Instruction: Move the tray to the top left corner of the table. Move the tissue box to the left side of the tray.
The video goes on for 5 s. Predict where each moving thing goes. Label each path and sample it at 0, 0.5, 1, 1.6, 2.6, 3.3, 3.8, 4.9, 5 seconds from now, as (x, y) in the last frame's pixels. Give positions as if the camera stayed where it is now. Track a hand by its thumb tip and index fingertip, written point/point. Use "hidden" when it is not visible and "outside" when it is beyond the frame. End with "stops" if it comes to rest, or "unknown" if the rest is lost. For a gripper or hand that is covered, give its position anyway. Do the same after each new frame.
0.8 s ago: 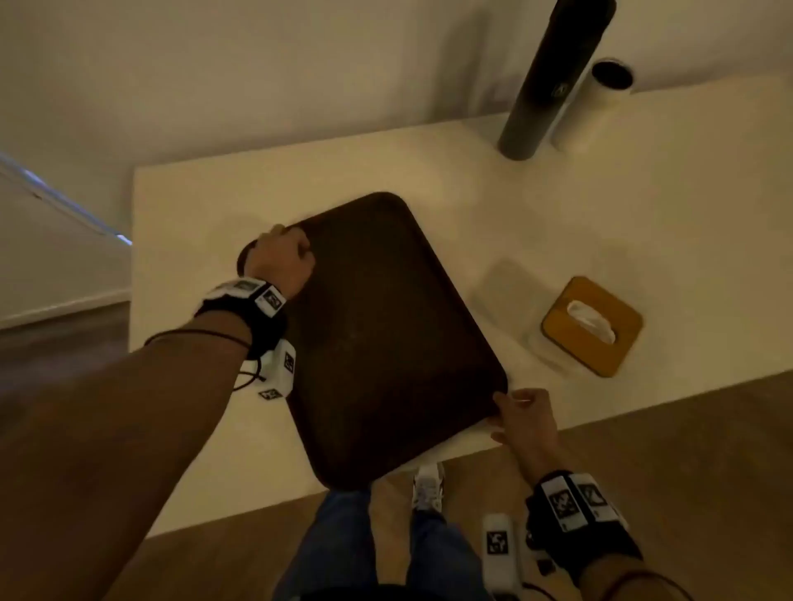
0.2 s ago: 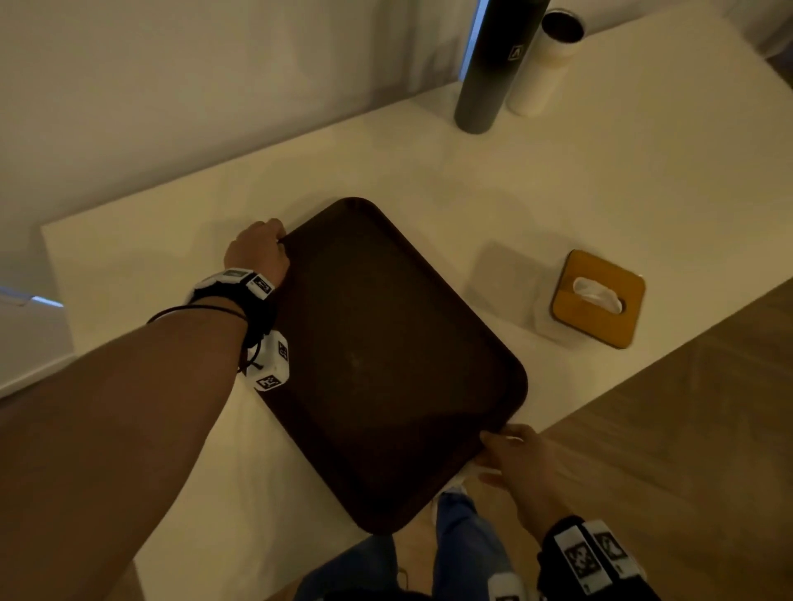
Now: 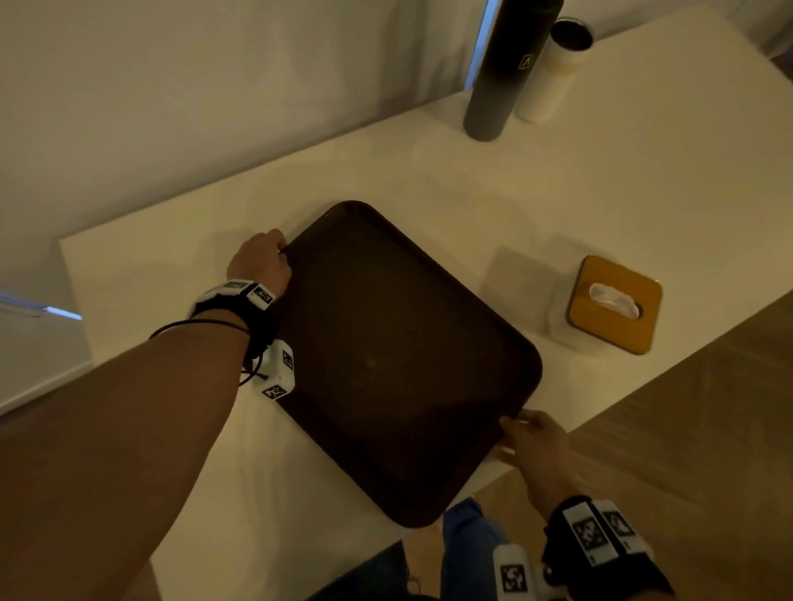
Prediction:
dark brown tray: (387, 362) (359, 310) (361, 262) (361, 220) (360, 211) stops
tissue box with wooden lid: (613, 305) (613, 305) (613, 305) (613, 305) (613, 305) (613, 305) (613, 305) (466, 285) (418, 278)
left hand: (279, 254)/(281, 247) (219, 277)/(220, 273) (223, 281)/(225, 282) (233, 254)/(232, 260) (233, 246)/(233, 252) (397, 252)/(394, 250) (558, 313)/(542, 312) (430, 295)/(422, 292) (375, 289)/(376, 289)
right hand: (506, 419)/(508, 414) (492, 300)/(494, 285) (475, 206)/(466, 195) (456, 148)/(445, 136) (451, 139)/(444, 128) (555, 174)/(555, 168) (677, 292)/(658, 291) (522, 255)/(503, 258) (472, 247)/(452, 250)

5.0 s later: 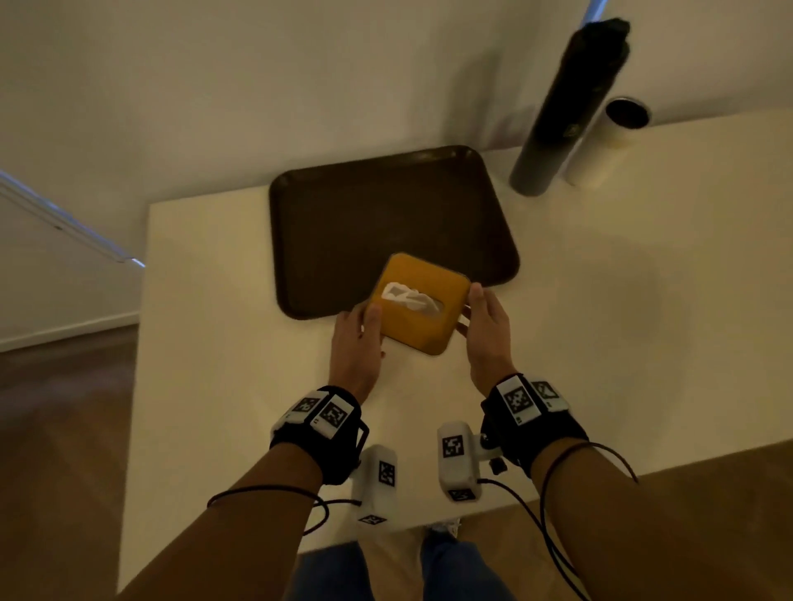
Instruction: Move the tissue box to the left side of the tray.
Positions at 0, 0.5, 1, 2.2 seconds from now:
tissue box with wooden lid: (419, 302) (236, 216) (182, 209) (172, 209)
left hand: (374, 301)/(378, 303) (176, 207)/(191, 218) (127, 201)/(143, 212) (116, 214)/(126, 204)
right hand: (475, 286)/(457, 285) (274, 197)/(266, 207) (212, 186)/(194, 194) (191, 206)/(198, 197)

